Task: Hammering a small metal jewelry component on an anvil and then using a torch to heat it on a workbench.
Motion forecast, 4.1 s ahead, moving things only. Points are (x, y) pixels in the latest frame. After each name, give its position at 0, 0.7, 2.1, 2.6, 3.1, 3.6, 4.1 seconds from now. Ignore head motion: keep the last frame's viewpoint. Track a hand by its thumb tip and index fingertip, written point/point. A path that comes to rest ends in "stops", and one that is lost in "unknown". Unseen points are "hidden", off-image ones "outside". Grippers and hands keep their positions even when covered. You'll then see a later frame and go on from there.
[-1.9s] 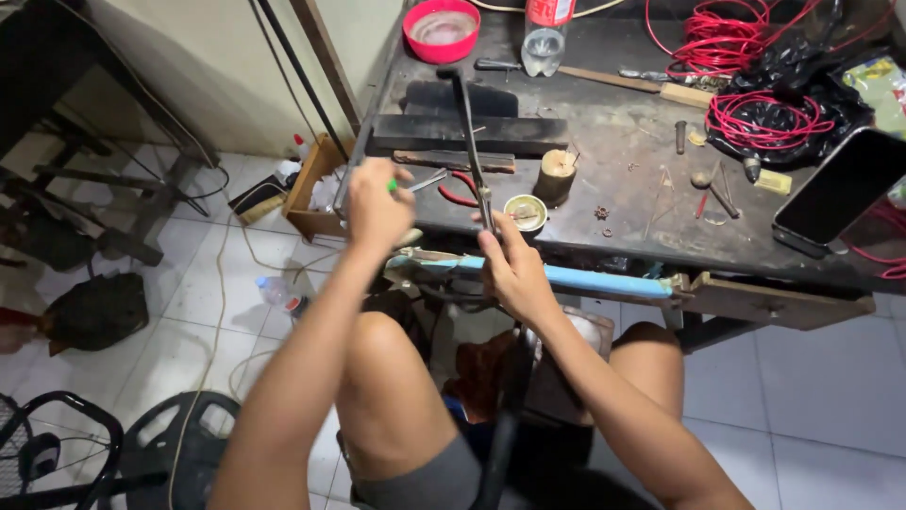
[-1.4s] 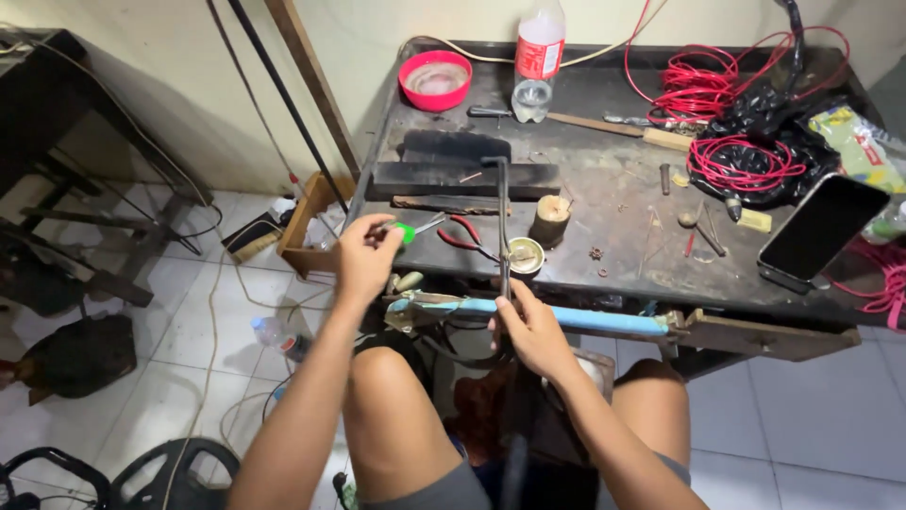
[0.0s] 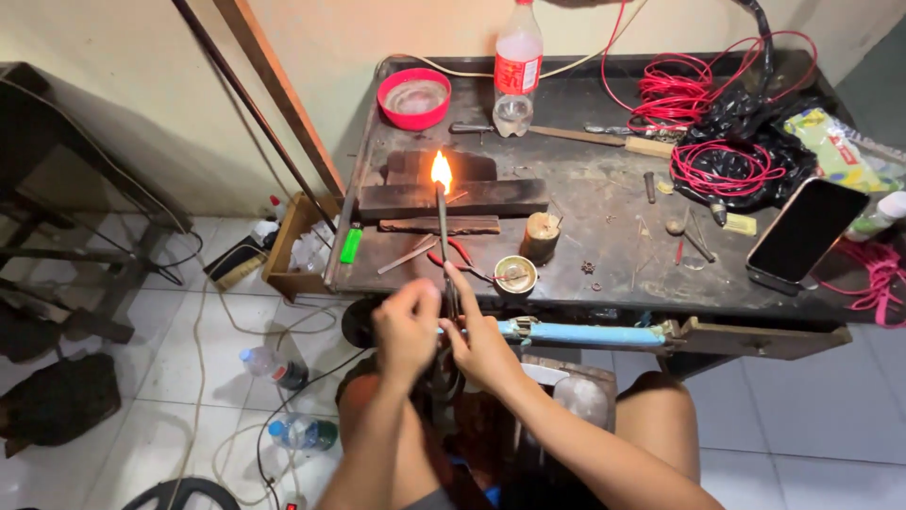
metal gas torch with black hose: (447, 269) (424, 277) (416, 271) (412, 273) (411, 277) (407, 273) (409, 269)
left hand: (426, 287)/(430, 288) (427, 300)/(441, 296) (418, 307)/(402, 284) stops
right hand: (444, 324)/(445, 264) (437, 374)/(458, 329) (408, 308)/(407, 297) (404, 320)/(403, 297) (403, 328)/(403, 301) (399, 338)/(401, 291) (398, 336)/(400, 279)

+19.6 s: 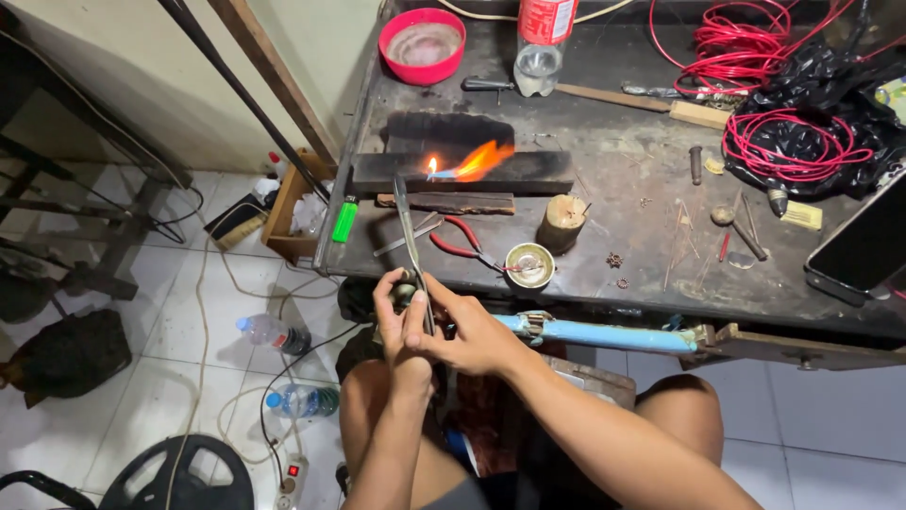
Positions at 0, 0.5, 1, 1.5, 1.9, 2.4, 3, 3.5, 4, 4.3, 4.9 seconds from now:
metal gas torch with black hose: (413, 256) (414, 258) (412, 259) (409, 258) (413, 255) (212, 218) (303, 183) (321, 177) (343, 133) stops
metal tweezers: (406, 239) (406, 239) (406, 239) (406, 239) (406, 239) (406, 239) (406, 239) (406, 239) (415, 235) (420, 202) (436, 179)
left hand: (421, 294)/(401, 272) (421, 293)/(400, 270) (417, 291)/(399, 270) (418, 291)/(397, 268) (419, 295)/(400, 271) (227, 218)/(193, 193) (308, 185)/(315, 183) (312, 182)/(312, 189) (401, 246)/(397, 239) (401, 213)/(403, 207) (430, 185)/(420, 189)
right hand: (407, 339)/(410, 274) (406, 339)/(411, 273) (406, 347)/(413, 276) (403, 345)/(410, 280) (405, 337)/(409, 277) (399, 329)/(417, 326) (397, 336)/(416, 333) (403, 326)/(422, 325) (403, 325)/(422, 325) (397, 341)/(417, 342) (395, 341)/(420, 347)

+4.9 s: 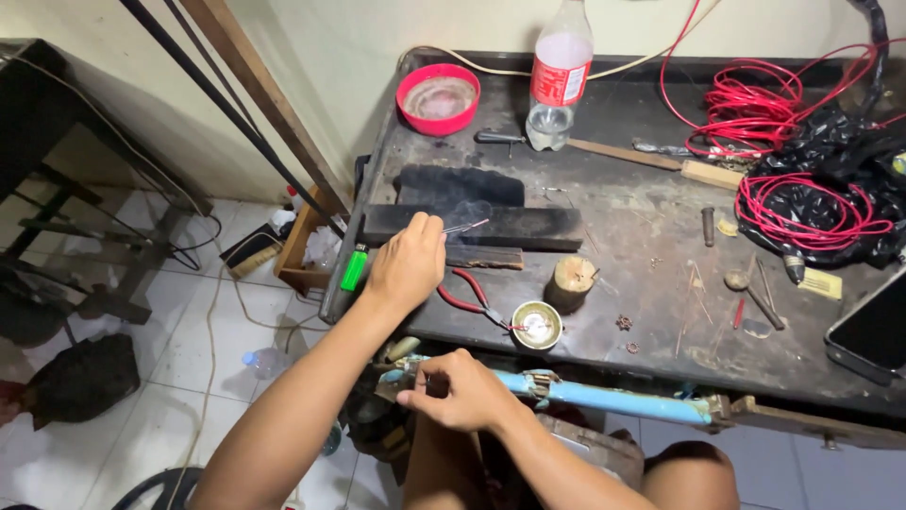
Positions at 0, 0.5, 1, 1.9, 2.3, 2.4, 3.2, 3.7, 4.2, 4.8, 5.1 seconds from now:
metal tweezers: (449, 231) (431, 105) hidden hidden hidden hidden hidden (515, 145) (478, 198) (478, 329) (474, 328)
small thin metal rod: (474, 224) hidden hidden hidden hidden hidden hidden (527, 150) (500, 190) (515, 309) (512, 309)
left hand: (443, 236)/(433, 240) (417, 121)/(420, 122) (420, 105)/(407, 97) (419, 106)/(414, 100) (428, 128)/(430, 135) (428, 143)/(429, 150) (508, 158)/(499, 160) (501, 141)/(501, 150) (460, 203)/(464, 208) (460, 332)/(465, 337) (451, 335)/(455, 337)
right hand: (402, 396)/(427, 403) (400, 395)/(423, 398) (416, 378)/(442, 384) (411, 383)/(431, 386) (403, 390)/(425, 387) (406, 390)/(430, 390) (416, 391)/(437, 391) (415, 391)/(438, 392) (432, 378)/(444, 378) (514, 307)/(512, 292) (509, 310)/(511, 306)

